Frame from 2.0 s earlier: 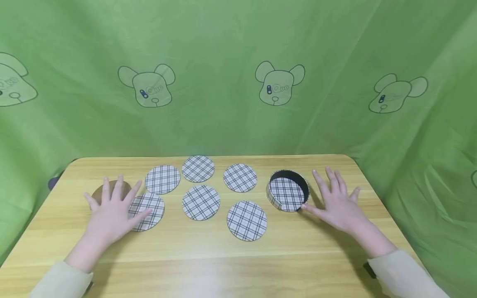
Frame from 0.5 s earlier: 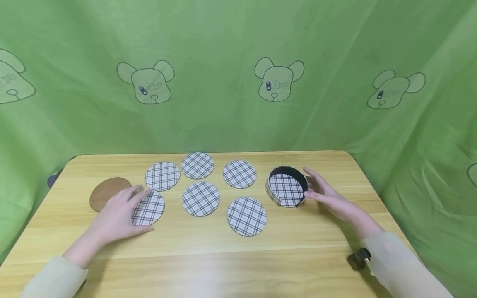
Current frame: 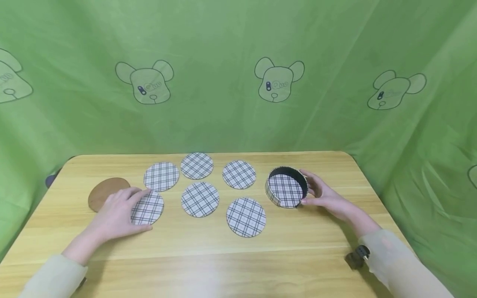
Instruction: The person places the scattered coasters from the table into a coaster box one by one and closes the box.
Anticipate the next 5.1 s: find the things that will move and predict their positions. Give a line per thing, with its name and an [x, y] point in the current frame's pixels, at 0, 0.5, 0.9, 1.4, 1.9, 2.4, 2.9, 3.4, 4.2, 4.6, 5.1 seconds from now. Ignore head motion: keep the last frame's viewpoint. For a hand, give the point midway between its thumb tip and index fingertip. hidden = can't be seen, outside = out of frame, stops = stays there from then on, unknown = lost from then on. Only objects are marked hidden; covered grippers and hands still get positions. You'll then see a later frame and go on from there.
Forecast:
round plaid coaster: [145, 208] [146, 208] [151, 205] [168, 200] [186, 196] [202, 192] [218, 191] [238, 189] [266, 188] [278, 185] [285, 184]
left hand: [165, 207] [164, 206] [170, 202] [186, 198] [203, 194] [220, 191] [237, 190] [256, 187] [280, 186] [290, 184] [296, 182]

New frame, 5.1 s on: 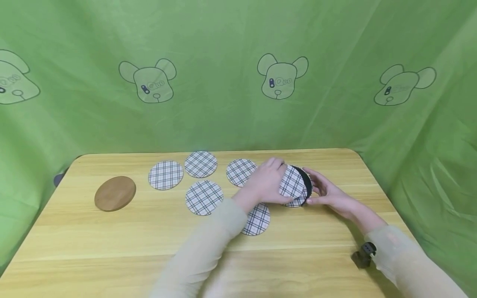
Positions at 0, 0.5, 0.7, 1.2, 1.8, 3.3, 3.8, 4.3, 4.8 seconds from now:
left hand: [300, 180] [304, 184] [304, 185] [304, 185] [302, 183] [255, 170] [237, 168] [221, 167] [209, 168]

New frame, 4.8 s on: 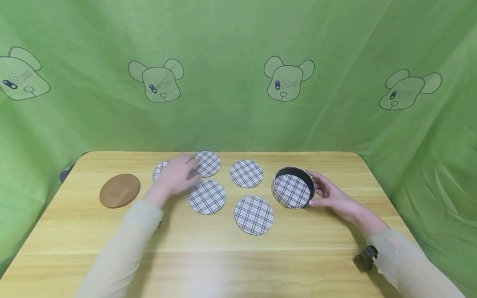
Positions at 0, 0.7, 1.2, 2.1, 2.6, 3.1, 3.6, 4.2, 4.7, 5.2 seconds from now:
round plaid coaster: [162, 171] [162, 171] [162, 171] [172, 172] [171, 172] [171, 172] [172, 173] [175, 172] [182, 173] [192, 173]
left hand: [212, 167] [201, 168] [194, 169] [191, 170] [189, 172] [188, 172] [189, 172] [193, 171] [200, 172] [210, 173]

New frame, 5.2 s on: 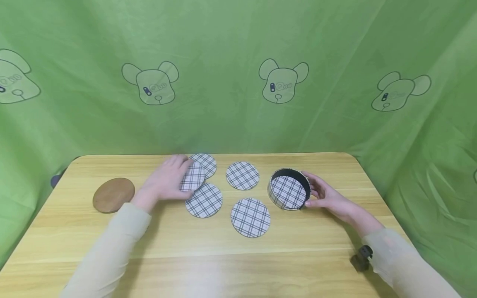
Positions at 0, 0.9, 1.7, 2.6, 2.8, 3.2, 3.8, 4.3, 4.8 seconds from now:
round plaid coaster: [189, 176] [207, 180] [227, 183] [249, 187] [255, 189] [266, 190] [283, 187] [291, 187] [293, 189]
left hand: [206, 175] [225, 179] [244, 182] [266, 186] [272, 187] [281, 188] [297, 186] [305, 186] [308, 189]

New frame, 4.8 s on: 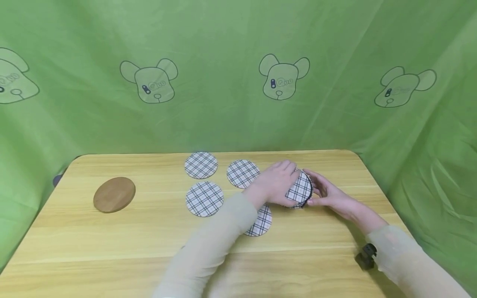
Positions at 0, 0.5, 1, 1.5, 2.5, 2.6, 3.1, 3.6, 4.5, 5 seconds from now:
left hand: [310, 186] [308, 188] [309, 188] [309, 187] [305, 186] [303, 184] [287, 182] [273, 179] [252, 175] [240, 170]

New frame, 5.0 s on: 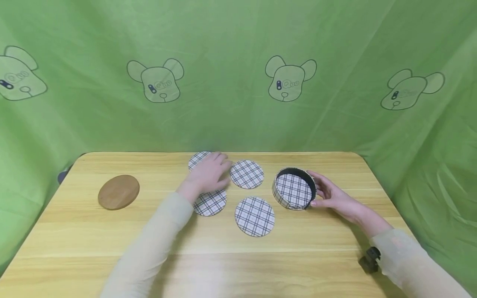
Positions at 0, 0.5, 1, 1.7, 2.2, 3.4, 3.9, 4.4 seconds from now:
round plaid coaster: [200, 160] [200, 160] [200, 160] [208, 164] [207, 164] [209, 164] [217, 169] [227, 173]
left hand: [244, 171] [235, 165] [231, 163] [227, 164] [225, 164] [227, 164] [235, 167] [245, 172]

